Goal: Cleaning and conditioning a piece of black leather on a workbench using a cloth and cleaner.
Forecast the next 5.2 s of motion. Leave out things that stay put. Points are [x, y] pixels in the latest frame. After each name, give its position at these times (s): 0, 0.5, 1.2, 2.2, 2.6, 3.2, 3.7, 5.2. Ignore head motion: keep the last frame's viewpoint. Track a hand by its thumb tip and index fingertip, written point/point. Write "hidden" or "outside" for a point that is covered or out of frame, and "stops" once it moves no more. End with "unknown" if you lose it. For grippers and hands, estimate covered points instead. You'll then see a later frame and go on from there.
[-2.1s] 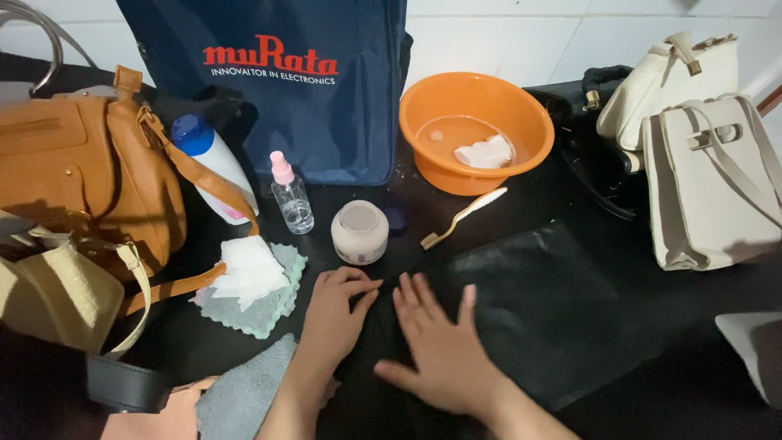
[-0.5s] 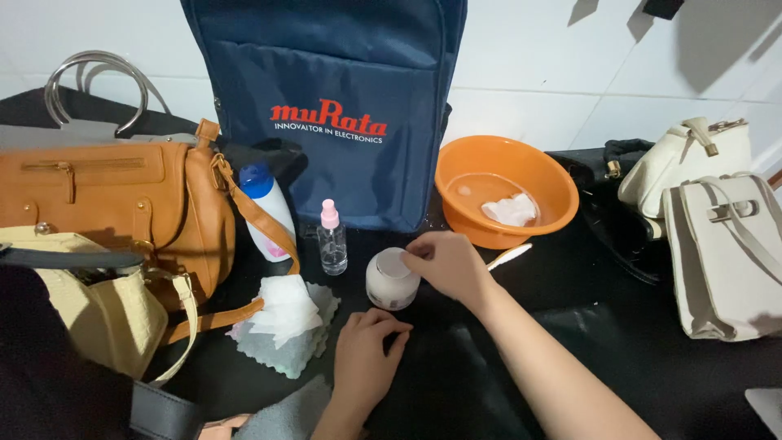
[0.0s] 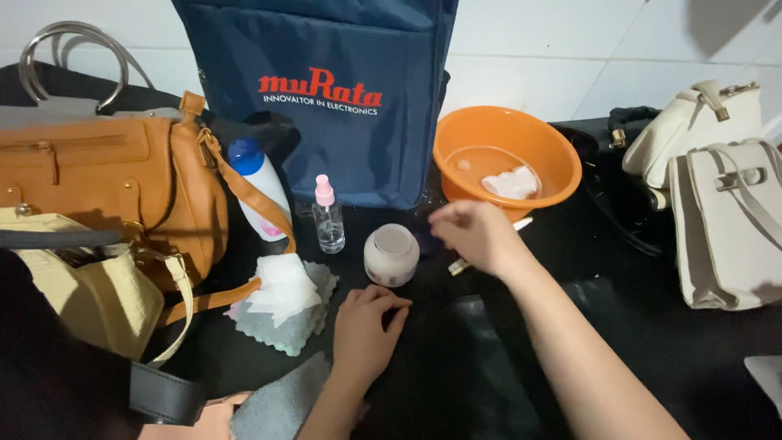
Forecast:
left hand: [405, 310]/[410, 305] [403, 307]/[409, 302] [388, 303]/[407, 302] [405, 312]/[408, 311] [404, 316]/[410, 312] [406, 315]/[411, 313] [403, 313]/[409, 310] [401, 310]/[406, 309]
right hand: [438, 226]/[427, 227] [450, 307]/[468, 287] [412, 367]/[401, 318] [416, 375]/[410, 317] [487, 344]/[527, 300] [447, 426]/[435, 368] [478, 416]/[489, 343] [457, 432]/[441, 429]

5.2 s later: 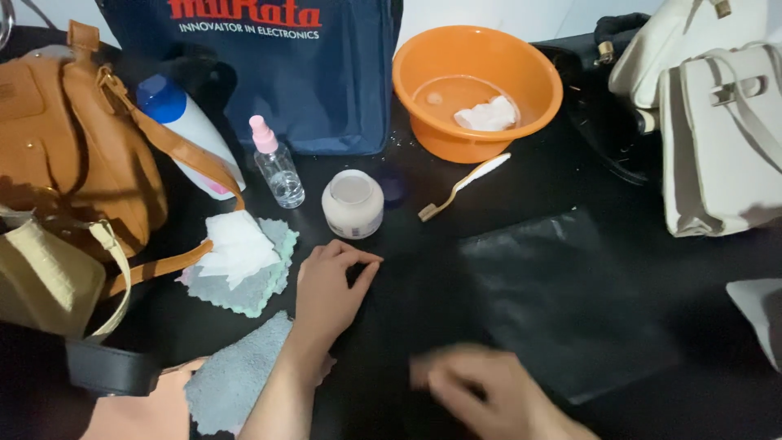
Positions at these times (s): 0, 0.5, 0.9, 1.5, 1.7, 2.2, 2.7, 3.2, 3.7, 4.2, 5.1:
right hand: [433, 381]/[418, 379] [475, 317]/[524, 270] [467, 387]/[436, 369] [456, 319]/[477, 258] [478, 300]/[476, 260] [453, 332]/[475, 246] [457, 309]/[479, 243] [478, 268]/[490, 231] [435, 218]/[444, 227] [373, 189]/[382, 182] [557, 244]/[597, 232]

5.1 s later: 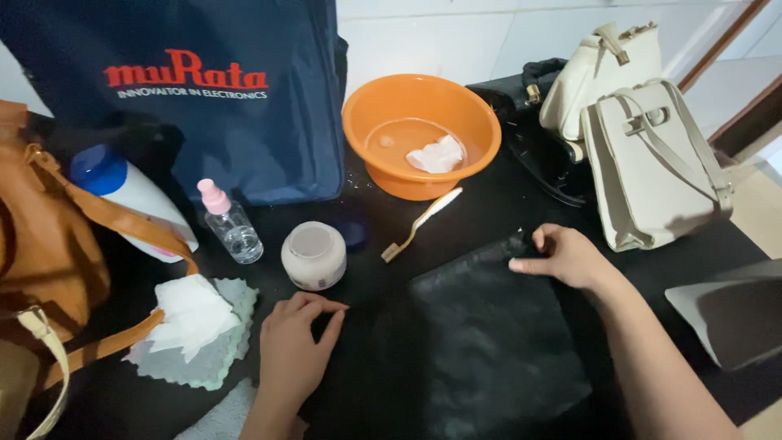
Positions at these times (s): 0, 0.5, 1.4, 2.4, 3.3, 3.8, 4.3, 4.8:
left hand: [340, 313]/[346, 311] [338, 311]/[344, 308] [346, 316]/[346, 304] [458, 439]/[448, 347] [444, 435]/[447, 350] [467, 438]/[444, 351] stops
right hand: [511, 266]/[545, 251] [547, 354]/[531, 272] [505, 407]/[519, 345] [541, 321]/[579, 247] [541, 366]/[551, 317] [506, 367]/[561, 313] [488, 289]/[528, 245] [545, 242]/[593, 226]

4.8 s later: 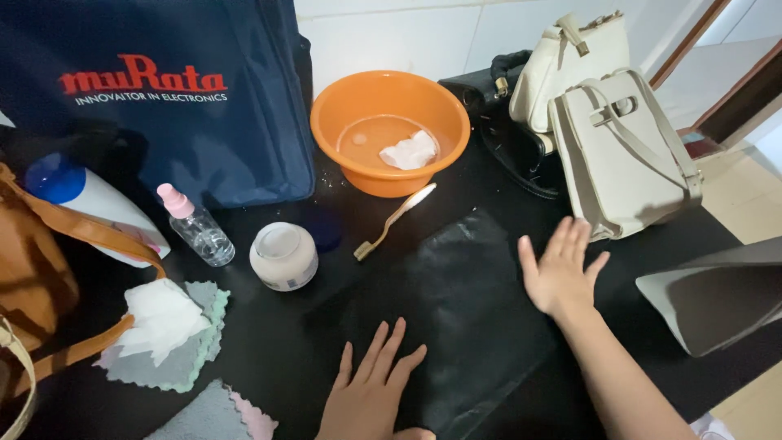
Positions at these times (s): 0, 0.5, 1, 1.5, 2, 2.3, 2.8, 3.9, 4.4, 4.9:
left hand: [444, 434]/[425, 349] [436, 422]/[421, 347] [413, 424]/[428, 356] [447, 432]/[425, 350] [434, 433]/[421, 349] [432, 439]/[420, 352] [408, 418]/[429, 366] [415, 388]/[431, 362] [430, 436]/[431, 383] [387, 429]/[402, 336]
right hand: [522, 238]/[570, 220] [433, 336]/[413, 298] [453, 281]/[453, 234] [494, 302]/[549, 269] [429, 343]/[426, 284] [460, 312]/[473, 263] [413, 302]/[394, 270] [444, 262]/[455, 214] [514, 331]/[557, 287] [463, 367]/[446, 320]

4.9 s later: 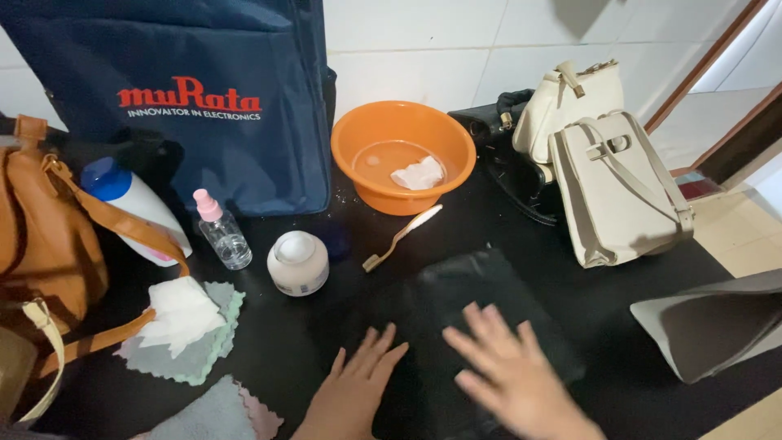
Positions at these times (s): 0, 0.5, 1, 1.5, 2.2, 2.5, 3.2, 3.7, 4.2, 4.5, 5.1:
grey and pink cleaning cloth: [220, 413] [220, 413] [220, 413] outside [604, 289] [489, 327] [499, 320] [483, 308] [484, 308] [487, 310] [501, 316]
blue jar lid: [334, 243] [334, 243] [334, 243] [334, 243] [334, 243] [334, 243] [334, 243] [310, 241] [285, 238] [289, 229] [295, 234]
black leather piece: [450, 345] [467, 344] [469, 336] stops
left hand: [390, 432]/[408, 344] outside/[364, 339] [400, 376]/[370, 325] [400, 375]/[386, 326] [345, 327]/[355, 313] [342, 325]/[340, 316] [359, 276]/[349, 251] [363, 239]/[367, 220] [317, 246]/[251, 218] [320, 240]/[246, 211] [324, 266]/[249, 236]
right hand: [464, 379]/[450, 333] [409, 424]/[415, 345] [381, 347]/[386, 368] outside [649, 249]/[625, 260] [503, 330]/[501, 321] [467, 328]/[484, 289] [454, 329]/[472, 291] [454, 328]/[471, 290] [455, 327]/[472, 290] [465, 325]/[481, 289]

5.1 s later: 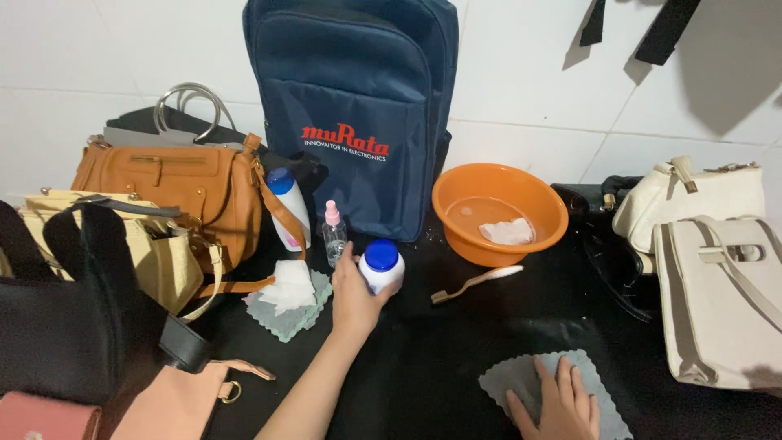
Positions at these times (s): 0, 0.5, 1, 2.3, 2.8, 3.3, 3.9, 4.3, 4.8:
grey and pink cleaning cloth: [552, 396] [553, 401] [531, 378] [444, 418] [407, 356] [403, 359] [411, 387] outside outside
left hand: [394, 285]/[347, 244] [417, 359]/[419, 330] [403, 430]/[401, 334] [396, 423]/[402, 331] [379, 400]/[385, 314] [389, 417]/[385, 314] [387, 357]/[394, 332] [386, 351]/[393, 328] [406, 426]/[395, 325]
right hand: [506, 385]/[536, 359] [514, 388]/[538, 356] [485, 379]/[515, 346] outside/[404, 397] [361, 386]/[376, 334] [352, 382]/[371, 328] [366, 430]/[378, 371] outside outside

